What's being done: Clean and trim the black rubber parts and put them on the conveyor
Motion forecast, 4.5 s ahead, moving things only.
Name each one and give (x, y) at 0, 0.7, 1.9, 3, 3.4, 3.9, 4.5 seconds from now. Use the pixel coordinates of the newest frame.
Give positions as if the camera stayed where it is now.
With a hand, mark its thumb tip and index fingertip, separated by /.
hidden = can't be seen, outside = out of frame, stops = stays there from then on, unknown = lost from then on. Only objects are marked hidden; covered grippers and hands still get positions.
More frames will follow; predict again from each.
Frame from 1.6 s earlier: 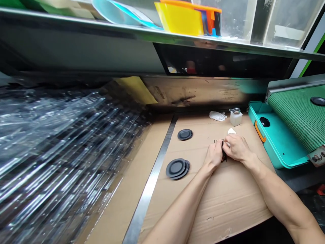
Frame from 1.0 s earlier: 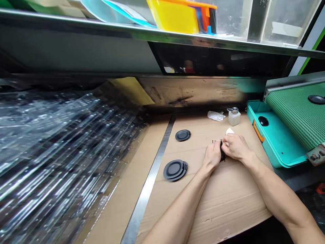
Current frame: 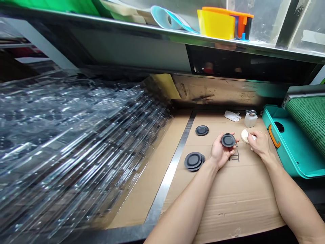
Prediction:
right hand: (250, 135)/(249, 136) (238, 138)/(236, 137) (239, 137)/(238, 139) (234, 143)/(233, 146) (241, 140)/(241, 143) (252, 135)/(253, 133) (242, 141)/(242, 137)

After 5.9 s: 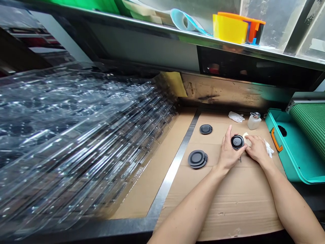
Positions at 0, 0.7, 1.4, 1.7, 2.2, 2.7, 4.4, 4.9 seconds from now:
black round rubber cap: (237, 142) (241, 155) (228, 142) (206, 129) (211, 131) (208, 130) stops
black round rubber cap: outside outside outside outside outside outside outside (233, 142)
left hand: (246, 147)/(231, 126) (244, 150)/(241, 144) (231, 147)/(230, 130) (203, 136)/(210, 118) (217, 137)/(213, 124) (212, 138)/(211, 125) outside/(320, 117) (232, 140)/(232, 136)

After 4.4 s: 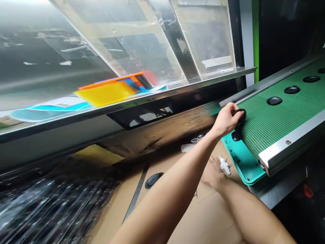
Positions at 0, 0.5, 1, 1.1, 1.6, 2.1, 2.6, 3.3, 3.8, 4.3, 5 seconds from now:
black round rubber cap: (240, 115) (181, 179) (183, 176) (182, 175) (183, 175) (185, 175) (186, 174) (189, 177) (183, 175) (182, 176) (178, 178)
cream half-round sponge pad: hidden (201, 163) (182, 167) (182, 169) (182, 171) (191, 175) (185, 180) (196, 180) (197, 165) (195, 171) (207, 178)
small white cloth: (224, 165) (224, 165) (224, 165) (224, 165) (224, 165) (224, 165) (224, 165) (224, 165) (224, 165) (224, 165) (210, 164)
left hand: (245, 112)/(239, 112) (180, 176)/(181, 172) (178, 172)/(183, 166) (178, 171)/(183, 167) (178, 171)/(182, 168) (177, 172)/(182, 166) (180, 172)/(185, 167) (181, 173)/(187, 169) (174, 175)/(181, 167) (172, 174)/(179, 169) (168, 177)/(175, 174)
right hand: (199, 171)/(200, 166) (202, 167)/(201, 163) (183, 180)/(181, 173) (182, 179)/(181, 172) (182, 181)/(180, 175) (190, 182)/(187, 169) (180, 177)/(184, 175) (191, 179)/(191, 178) (196, 162)/(198, 159) (193, 167)/(196, 164) (213, 162)/(214, 159)

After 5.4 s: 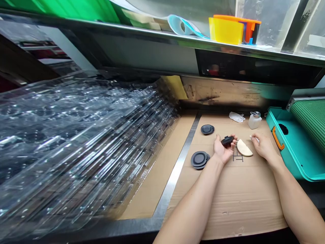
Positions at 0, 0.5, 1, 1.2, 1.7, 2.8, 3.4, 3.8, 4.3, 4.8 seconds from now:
black round rubber cap: (227, 141) (245, 149) (240, 145) (240, 144) (237, 144) (239, 147) (239, 147) (239, 148) (235, 143) (236, 146)
small white cloth: (254, 139) (264, 120) (257, 113) (257, 113) (246, 134) (243, 141) (242, 141) (243, 142) (234, 145) (238, 141)
left hand: (219, 134)/(233, 134) (239, 136)/(250, 144) (230, 133)/(245, 139) (230, 132)/(244, 139) (233, 136)/(242, 137) (237, 137)/(244, 148) (237, 138)/(242, 147) (237, 136)/(243, 147) (228, 132)/(236, 146) (228, 132)/(237, 146)
right hand: (253, 138)/(252, 138) (262, 120)/(261, 118) (260, 113)/(259, 114) (260, 113)/(259, 115) (246, 133)/(245, 131) (242, 142)/(242, 145) (241, 142)/(241, 146) (242, 142)/(241, 145) (235, 148)/(231, 148) (237, 145)/(233, 146)

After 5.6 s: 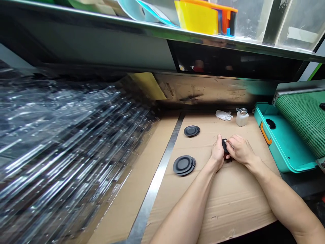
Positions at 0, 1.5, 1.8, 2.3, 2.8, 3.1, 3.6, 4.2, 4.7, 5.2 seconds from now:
black round rubber cap: (225, 146) (228, 147) (226, 146) (228, 147) (228, 147) (228, 147) (230, 148) (230, 148) (225, 144) (217, 141)
small white cloth: (226, 141) (233, 141) (230, 141) (229, 142) (231, 141) (234, 143) (235, 141) (235, 141) (244, 139) (255, 144)
right hand: (228, 142)/(227, 145) (230, 140)/(229, 142) (229, 140)/(227, 142) (229, 140)/(229, 141) (230, 141)/(229, 142) (231, 141)/(230, 143) (231, 141)/(229, 142) (231, 141)/(230, 144) (241, 138)/(238, 140) (236, 153)/(235, 144)

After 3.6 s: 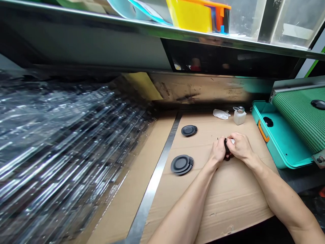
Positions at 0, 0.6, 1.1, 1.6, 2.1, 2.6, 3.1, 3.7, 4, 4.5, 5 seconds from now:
black round rubber cap: (227, 147) (227, 148) (221, 144) (214, 141) (219, 138) (220, 140) (222, 145) (218, 140) (220, 140) (222, 141) (219, 141)
cream half-round sponge pad: hidden hidden (236, 149) (235, 146) (222, 138) (226, 133) (226, 134) (226, 142) (221, 148) (227, 137) (231, 132)
small white cloth: (231, 140) (230, 140) (239, 138) (250, 143) stops
left hand: (224, 137)/(229, 147) (226, 137)/(230, 147) (219, 136)/(227, 139) (212, 137)/(221, 135) (217, 133)/(223, 129) (215, 135)/(222, 132) (219, 136)/(227, 135) (212, 132)/(220, 129) (215, 133)/(224, 131) (215, 133)/(224, 132) (213, 134)/(220, 132)
right hand: (227, 140)/(226, 142) (228, 141)/(227, 144) (238, 138)/(235, 139) (233, 152)/(233, 143) (220, 143)/(222, 135) (222, 141)/(221, 136) (224, 137)/(225, 135) (223, 144)/(223, 138) (221, 143)/(221, 143) (226, 136)/(226, 133) (231, 132)/(232, 130)

